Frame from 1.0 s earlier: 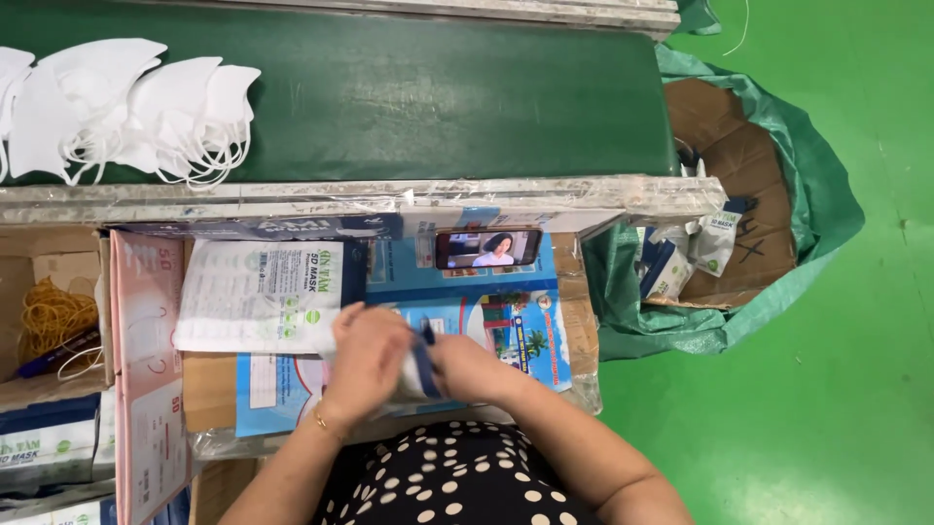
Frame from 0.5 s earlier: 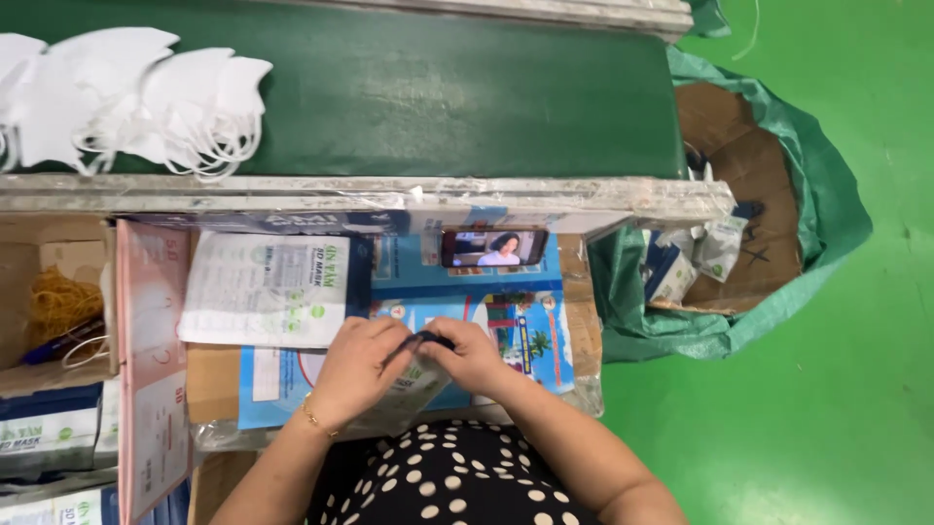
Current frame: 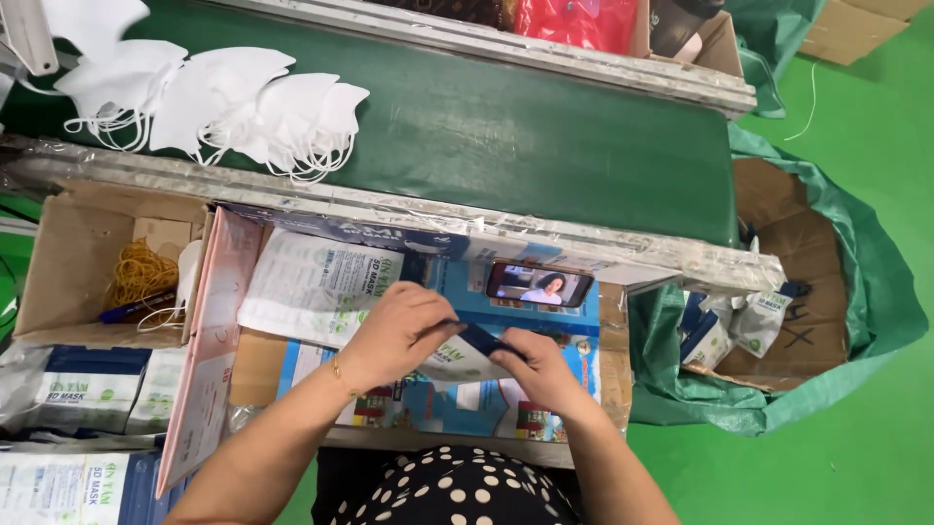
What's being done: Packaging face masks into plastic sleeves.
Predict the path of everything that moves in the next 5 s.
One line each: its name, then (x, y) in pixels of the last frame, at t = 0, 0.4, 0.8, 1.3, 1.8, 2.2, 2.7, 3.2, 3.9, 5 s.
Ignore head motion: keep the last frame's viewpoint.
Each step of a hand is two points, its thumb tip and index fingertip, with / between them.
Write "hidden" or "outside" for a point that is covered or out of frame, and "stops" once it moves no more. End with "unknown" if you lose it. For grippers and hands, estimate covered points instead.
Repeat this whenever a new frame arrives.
white and navy plastic mask sleeve: (464, 354) (461, 348) (511, 285) (753, 202) hidden hidden hidden hidden hidden hidden
stack of white face masks: (308, 118) (308, 118) (308, 118) (391, 120) (466, 353) (470, 363) (607, 438) (479, 348) (485, 323) hidden
white and navy plastic mask sleeve: (330, 290) (330, 290) (330, 290) (330, 290) (330, 290) (330, 290) (330, 290) (330, 290) (413, 299) (427, 384)
left hand: (453, 330)/(450, 324) (463, 335)/(465, 324) (411, 241)/(410, 198) (375, 156)/(375, 141) (443, 376)/(444, 302) (451, 367)/(465, 326) (407, 318)/(402, 298) (406, 305)/(402, 293) (434, 347)/(423, 345) (439, 353)/(439, 344)
right hand: (494, 356)/(496, 353) (485, 354)/(481, 333) (558, 319)/(550, 316) (547, 334)/(546, 308) (471, 385)/(490, 330) (461, 379)/(475, 329) (521, 378)/(515, 369) (498, 374)/(489, 335) (460, 331)/(468, 316) (459, 377)/(457, 349)

